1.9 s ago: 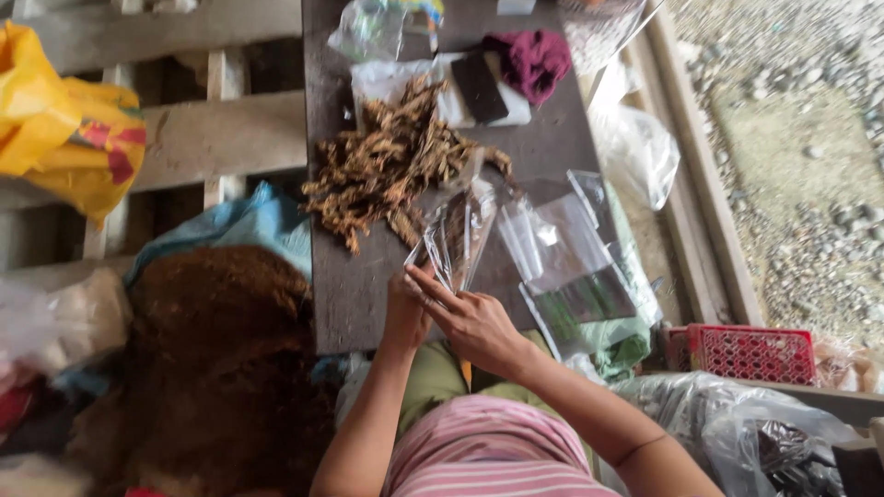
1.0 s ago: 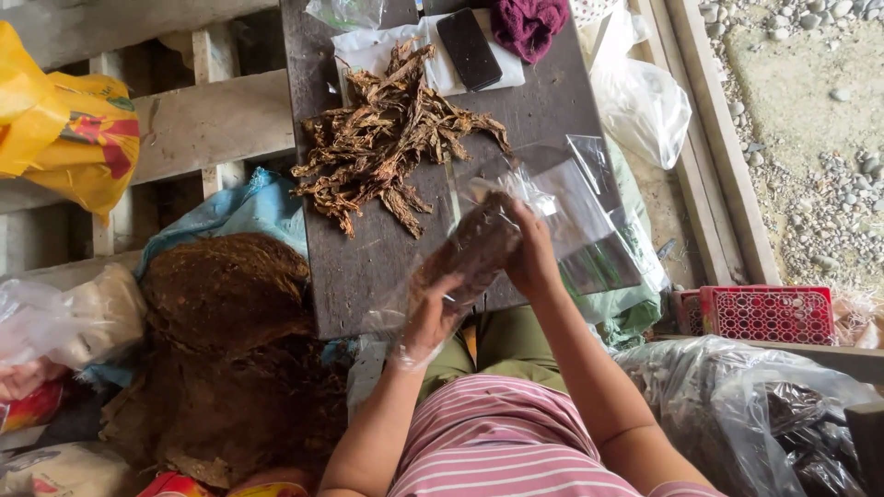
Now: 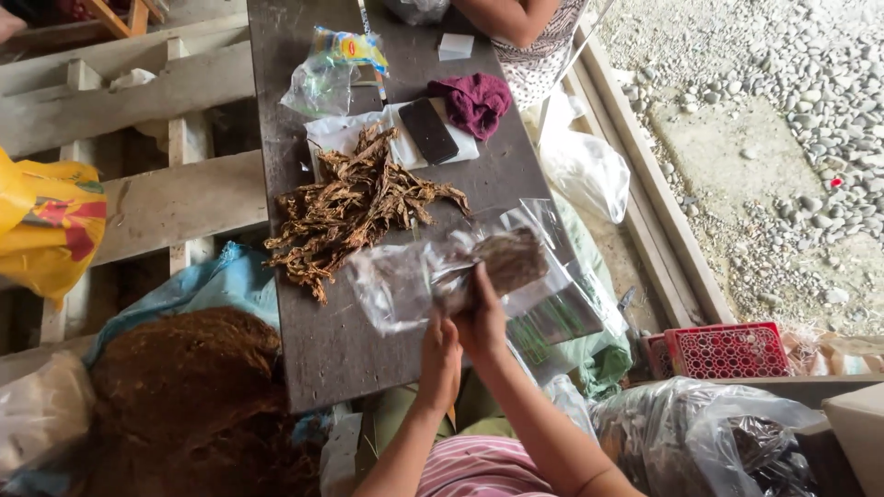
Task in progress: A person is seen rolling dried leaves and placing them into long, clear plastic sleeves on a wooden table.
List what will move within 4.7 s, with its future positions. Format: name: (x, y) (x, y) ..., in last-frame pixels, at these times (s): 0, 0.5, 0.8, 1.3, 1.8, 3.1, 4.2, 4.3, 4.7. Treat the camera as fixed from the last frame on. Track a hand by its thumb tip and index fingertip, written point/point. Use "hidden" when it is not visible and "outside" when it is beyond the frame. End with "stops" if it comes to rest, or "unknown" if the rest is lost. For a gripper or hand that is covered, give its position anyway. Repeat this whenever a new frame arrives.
clear plastic sleeve: (449, 276) (453, 345) (438, 368) (441, 360) (391, 306) (429, 346) (410, 345) (418, 351) (422, 351)
roll of dried leaves: (490, 269) (457, 364) (437, 393) (447, 381) (408, 336) (437, 365) (425, 366) (425, 377) (425, 386)
left hand: (449, 318)/(456, 288) (447, 336)/(457, 318) (447, 348)/(455, 329) (444, 317)/(445, 328) (403, 301)/(418, 300) (426, 305)/(437, 324) (408, 322)/(423, 315) (441, 340)/(454, 347) (466, 349)/(471, 350)
right hand: (478, 265)/(459, 251) (440, 337)/(430, 302) (420, 332)/(420, 322) (410, 284)/(416, 244) (397, 353)/(404, 307) (423, 278)/(422, 257) (402, 326)/(409, 280) (398, 320)/(400, 325) (400, 327)/(404, 325)

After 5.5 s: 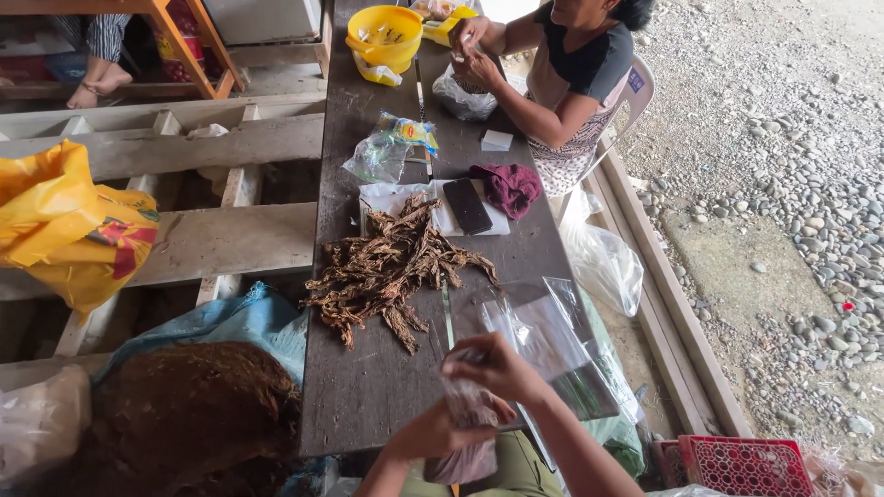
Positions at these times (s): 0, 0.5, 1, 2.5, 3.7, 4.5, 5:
clear plastic sleeve: (467, 421) (453, 408) (435, 387) (467, 428) (467, 379) (452, 354) (467, 388)
roll of dried leaves: (466, 445) (468, 432) (452, 418) (461, 454) hidden hidden hidden
left hand: (497, 435)/(509, 423) (445, 359)/(464, 362) (431, 358)/(441, 369) (485, 404)/(498, 413) (450, 386)/(457, 377) (448, 361)/(448, 357) (464, 385)/(467, 378)
right hand: (444, 372)/(444, 373) (446, 380)/(462, 317) (437, 426)/(441, 416) (499, 348)/(506, 347) (491, 373)/(477, 369) (449, 380)/(444, 368) (454, 395)/(453, 388)

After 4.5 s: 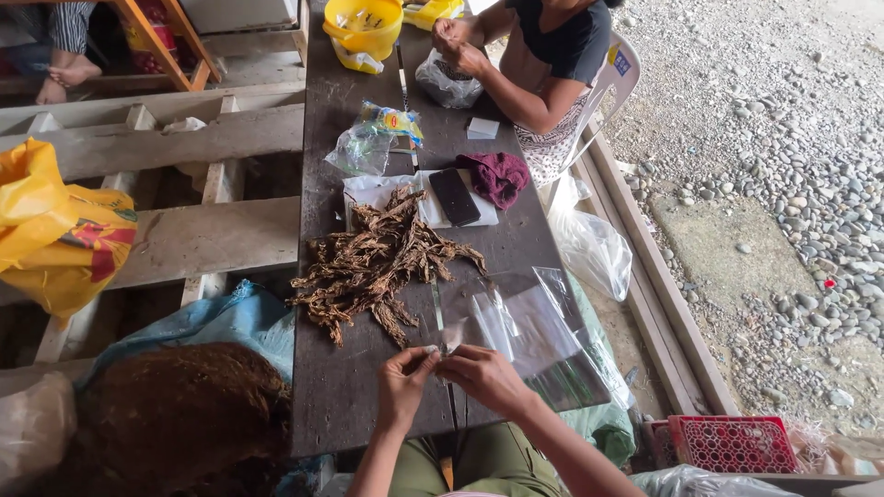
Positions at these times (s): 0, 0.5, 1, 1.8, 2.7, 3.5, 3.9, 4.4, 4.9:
clear plastic sleeve: (442, 349) (456, 385) (445, 359) (443, 370) (435, 440) (495, 391) (503, 398) (499, 385) (491, 384)
roll of dried leaves: hidden hidden hidden hidden (430, 459) (495, 391) (502, 396) (499, 385) (492, 383)
left hand: (438, 356)/(438, 351) (454, 381)/(457, 374) (446, 373)/(440, 371) (451, 369)/(446, 372) (445, 378)/(450, 358) (496, 430)/(485, 392) (496, 431)/(493, 406) (480, 406)/(478, 397) (475, 408)/(466, 401)
right hand: (439, 375)/(434, 364) (444, 392)/(442, 385) (464, 360)/(459, 353) (451, 374)/(449, 371) (475, 328)/(470, 333) (515, 328)/(517, 332) (524, 350)/(507, 340) (544, 345)/(521, 340) (539, 347)/(520, 344)

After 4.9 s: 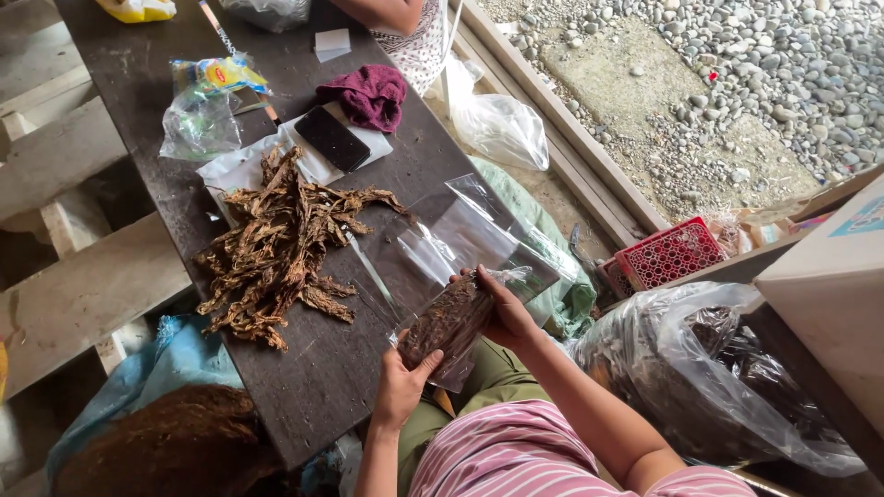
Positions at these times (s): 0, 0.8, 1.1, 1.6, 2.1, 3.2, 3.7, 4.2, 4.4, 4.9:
clear plastic sleeve: (447, 324) (473, 329) (512, 308) hidden hidden hidden hidden hidden hidden hidden
roll of dried leaves: (447, 323) (473, 328) (512, 310) hidden hidden hidden hidden hidden hidden hidden
left hand: (441, 354)/(432, 350) (453, 354)/(434, 372) (462, 353)/(466, 332) (454, 340)/(458, 333) (448, 329)/(452, 323) (493, 350)/(493, 345) (439, 371)/(436, 364) (345, 430)/(343, 421) (299, 467)/(294, 462) (323, 487)/outside
right hand: (479, 269)/(460, 274) (507, 311)/(508, 332) (549, 289)/(535, 296) (766, 342)/(758, 344) (815, 436)/(857, 456) unknown

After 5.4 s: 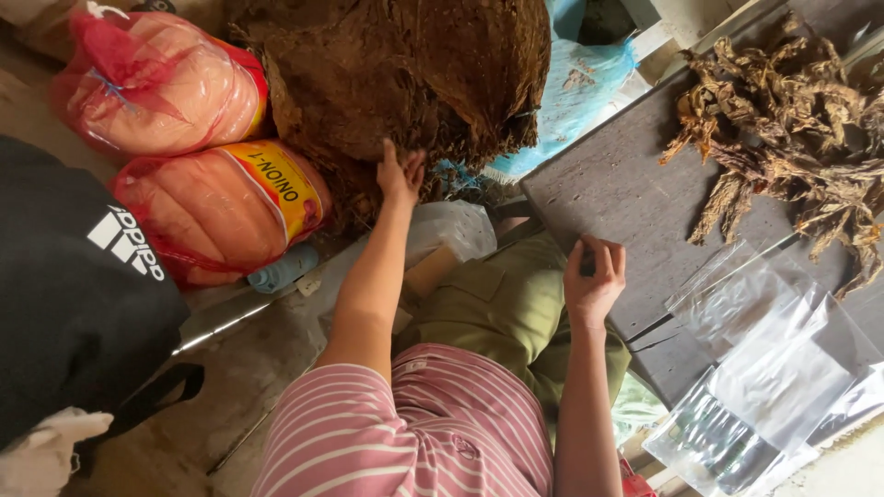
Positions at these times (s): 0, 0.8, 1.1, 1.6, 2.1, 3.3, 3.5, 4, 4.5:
broad dried leaf: (477, 62) (604, 19) (673, 238) (666, 251) (673, 260) outside (763, 471) (775, 285) (764, 281)
broad dried leaf: hidden hidden (509, 54) (509, 54) (479, 25) (762, 301) (836, 330) (836, 330) (790, 336)
left hand: (388, 138)/(390, 157) (568, 92)/(601, 86) (605, 265)/(641, 271) (468, 136)/(468, 127) (502, 94)/(487, 105) (621, 244)/(678, 270) (713, 339)/(766, 347) (684, 263)/(737, 237) (652, 273)/(659, 252)
right hand: (584, 244)/(586, 236) (619, 256)/(635, 230) (657, 286)/(685, 275) (647, 304)/(667, 292) (657, 307)/(667, 302) outside outside (740, 338)/(803, 351) (771, 370)/(796, 377)

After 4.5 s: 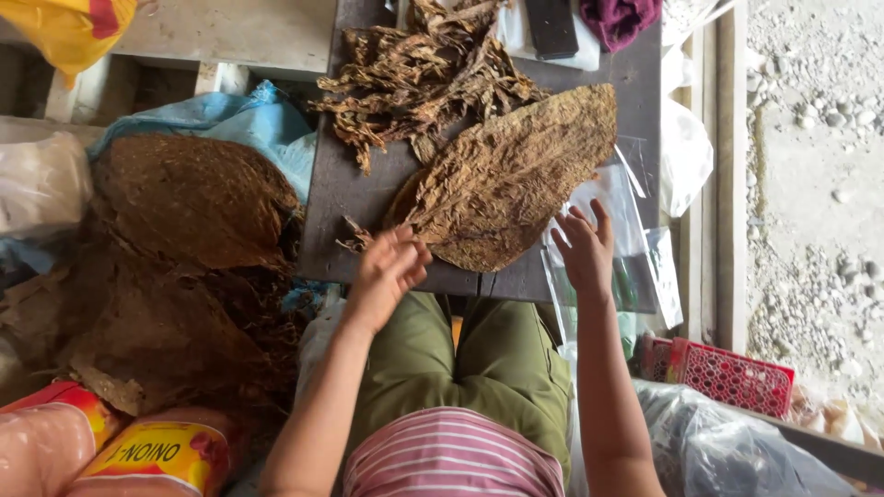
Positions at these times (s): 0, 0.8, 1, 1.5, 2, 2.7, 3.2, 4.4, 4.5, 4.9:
broad dried leaf: (508, 173) (520, 183) (488, 206) (463, 222) (501, 205) (454, 201) stops
broad dried leaf: (495, 213) (476, 255) (467, 269) (443, 282) (427, 279) (393, 271) (392, 278) (400, 269) stops
broad dried leaf: hidden hidden hidden (154, 335) (154, 335) (154, 335) (158, 339) (122, 222) (154, 219) (161, 218)
left hand: (414, 252)/(411, 232) (414, 223)/(392, 234) (396, 229)/(368, 226) (361, 226)/(346, 210) (389, 217)/(381, 205) (323, 267)/(324, 253) (263, 349)/(254, 360) (183, 264)/(169, 249) (218, 276)/(203, 251) (205, 246)/(201, 220)
right hand: (568, 219)/(596, 203) (551, 195)/(553, 200) (568, 193)/(546, 197) (567, 208)/(543, 203) (485, 226)/(505, 203) (455, 251)/(444, 203) (452, 256)/(441, 205) (462, 255)/(452, 201) stops

